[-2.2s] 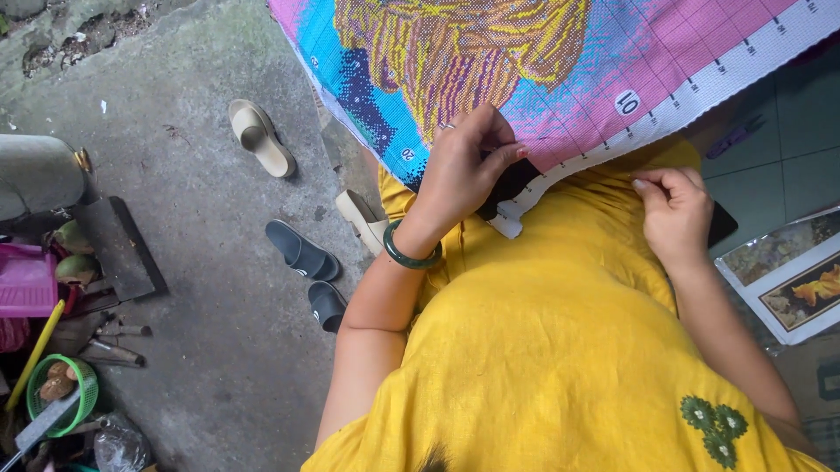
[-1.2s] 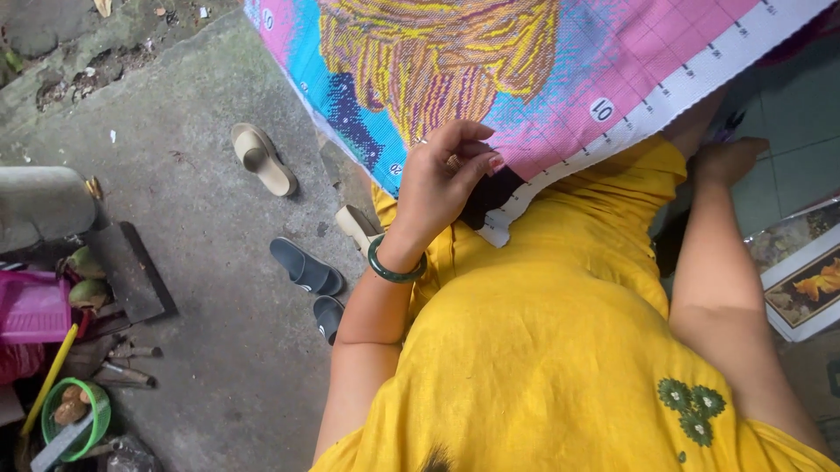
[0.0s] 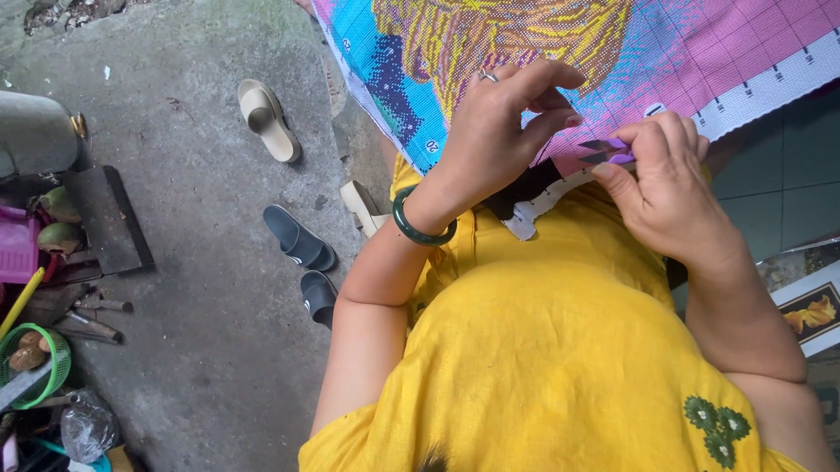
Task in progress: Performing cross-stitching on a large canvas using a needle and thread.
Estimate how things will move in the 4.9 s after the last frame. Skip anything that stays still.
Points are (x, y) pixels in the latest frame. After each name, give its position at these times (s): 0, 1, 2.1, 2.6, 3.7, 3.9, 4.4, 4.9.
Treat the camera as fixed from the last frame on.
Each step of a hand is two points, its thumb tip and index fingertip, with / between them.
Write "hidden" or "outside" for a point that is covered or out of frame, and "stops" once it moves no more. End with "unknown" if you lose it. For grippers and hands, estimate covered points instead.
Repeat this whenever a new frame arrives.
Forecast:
purple thread snips: (612, 151) (602, 164) hidden (761, 171) (729, 194) stops
sewing needle: hidden hidden hidden hidden hidden hidden (599, 164) (575, 161)
black embroidery thread: (546, 147) (561, 144) hidden hidden hidden hidden (569, 158) (561, 163)
left hand: (574, 120)/(577, 81) (588, 121)/(596, 88) (471, 91)/(455, 57) (323, 180)/(283, 141) (352, 157)/(334, 138) (428, 170)/(420, 154) (555, 160)/(551, 152) (549, 169)/(557, 163)
right hand: (596, 166)/(614, 136) (584, 168)/(593, 155) (727, 132)/(724, 119) (751, 177)/(760, 174) (679, 190)/(682, 186) (724, 181)/(734, 180) (616, 168)/(624, 164) (594, 160)/(594, 156)

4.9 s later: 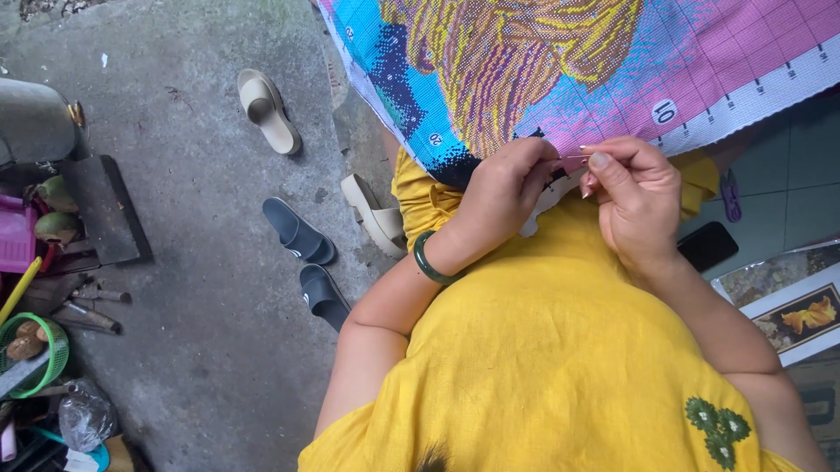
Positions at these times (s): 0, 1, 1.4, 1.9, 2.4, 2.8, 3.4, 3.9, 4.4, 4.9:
sewing needle: (575, 157) (558, 160) (550, 159) (546, 159) (543, 159) (546, 159) (562, 151) (548, 157) stops
black embroidery thread: (560, 159) (553, 161) (545, 156) (543, 156) (540, 156) (544, 156) (548, 152) (544, 154) stops
left hand: (549, 165)/(557, 159) (538, 156)/(550, 155) (529, 146)/(548, 149) (531, 144)/(547, 145) (528, 141)/(547, 141) (532, 144)/(545, 149) (525, 147)/(539, 151) (525, 148)/(539, 152) (529, 146)/(546, 148) (531, 144)/(547, 144)
right hand: (595, 157)/(594, 153) (568, 165)/(566, 160) (560, 164)/(559, 164) (554, 166)/(556, 162) (551, 164)/(551, 160) (551, 164)/(552, 160) (567, 153)/(570, 153) (552, 164)/(555, 161) (549, 168)/(552, 165) (541, 166)/(543, 162)

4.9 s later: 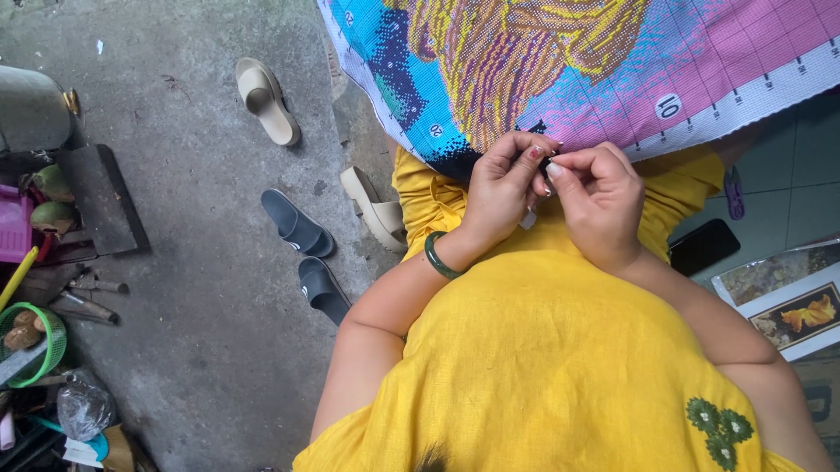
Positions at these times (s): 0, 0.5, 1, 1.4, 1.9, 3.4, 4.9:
black embroidery thread: (543, 156) (545, 156) (544, 158) (543, 159) (544, 161) (546, 161) (537, 174)
left hand: (535, 142)/(551, 142) (537, 140)/(551, 141) (537, 142)/(551, 143) (538, 142)/(551, 146) (541, 143)/(551, 148) (543, 147)/(552, 150) (530, 181)/(530, 169)

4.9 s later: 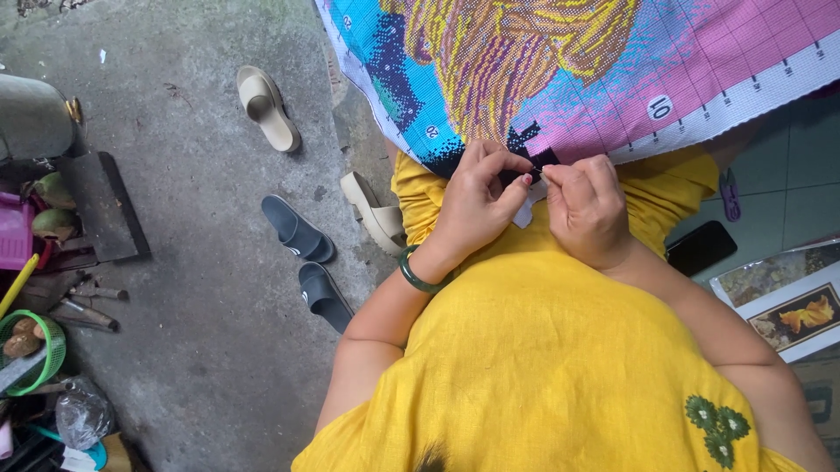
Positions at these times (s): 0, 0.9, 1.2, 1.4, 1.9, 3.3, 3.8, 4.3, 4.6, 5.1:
sewing needle: (538, 173) (531, 178) (529, 179) (530, 179) (535, 178) (538, 155) (543, 154) stops
black embroidery thread: (533, 173) (527, 177) (526, 177) (526, 176) (531, 180) (528, 159) (531, 156) (535, 154) (541, 153) (542, 151)
left hand: (526, 180)/(526, 168) (521, 180)/(522, 178) (521, 180)/(520, 178) (521, 181)/(521, 178) (523, 184)/(525, 179) (519, 178)/(517, 167) (515, 172)/(519, 157) (524, 169)/(522, 155) (537, 154)/(541, 145) (538, 149)/(536, 150)
right hand: (547, 173)/(542, 171) (541, 177)/(537, 178) (540, 180)/(536, 178) (540, 180)/(535, 178) (548, 174)/(538, 169) (550, 156)/(543, 156) (555, 153)/(548, 158) (555, 154)/(550, 158) (551, 156)/(548, 158) (547, 163)/(551, 146)

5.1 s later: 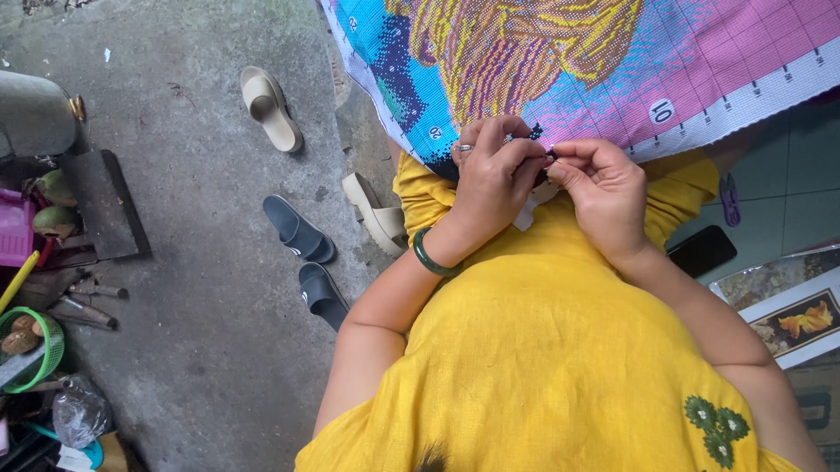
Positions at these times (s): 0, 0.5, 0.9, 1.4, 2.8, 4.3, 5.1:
black embroidery thread: (546, 155) (547, 155) (550, 155) (538, 152) (549, 140) (553, 138) (550, 151)
left hand: (542, 152)/(540, 153) (546, 156)/(541, 155) (547, 156)/(543, 156) (534, 144)/(530, 146) (545, 143)/(548, 138) (546, 135)/(549, 139) (543, 144)/(551, 146)
right hand: (551, 166)/(555, 149) (555, 155)/(558, 156) (560, 153)/(564, 156) (544, 161)/(540, 145) (560, 144)/(554, 138) (563, 153)/(572, 148) (564, 158)/(561, 155)

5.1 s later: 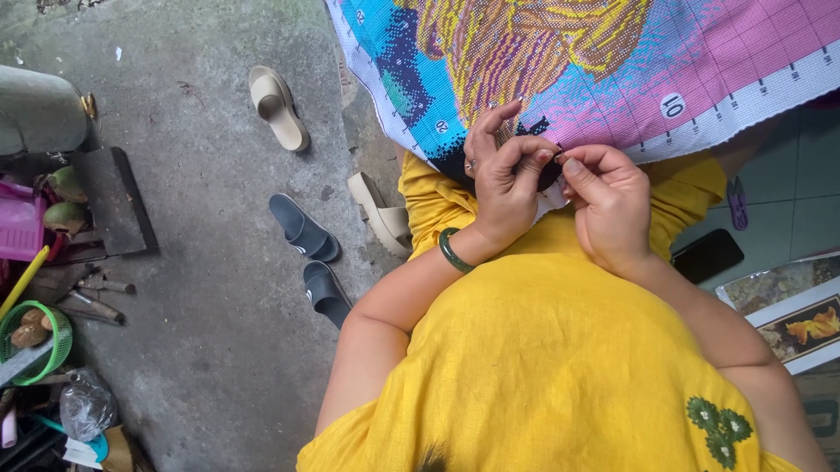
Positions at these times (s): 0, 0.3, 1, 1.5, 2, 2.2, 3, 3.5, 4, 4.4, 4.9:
sewing needle: (559, 155) (559, 157) (557, 156) (553, 160) (550, 167) (551, 168) (553, 156) (558, 155) (552, 170) (550, 179) (547, 180)
black embroidery thread: (554, 153) (554, 155) (551, 155) (549, 158) (547, 166) (547, 167) (549, 154) (554, 153) (537, 174) (545, 180) (541, 180)
left hand: (548, 147)/(555, 149) (547, 149)/(554, 151) (547, 148)/(557, 152) (547, 149)/(555, 155) (547, 156)/(554, 158) (547, 158)/(555, 160) (551, 146)/(557, 146) (554, 148)/(561, 140) (532, 186)/(529, 176) (540, 187)/(543, 178) (536, 185)/(538, 182)
right hand: (568, 161)/(566, 158) (570, 164)/(570, 160) (562, 162)/(559, 158) (560, 164)/(555, 163) (556, 174)/(554, 173) (555, 175)/(556, 172) (555, 165)/(554, 161) (558, 164)/(559, 159) (564, 172)/(558, 167) (559, 177)/(554, 172) (557, 180)/(551, 175)

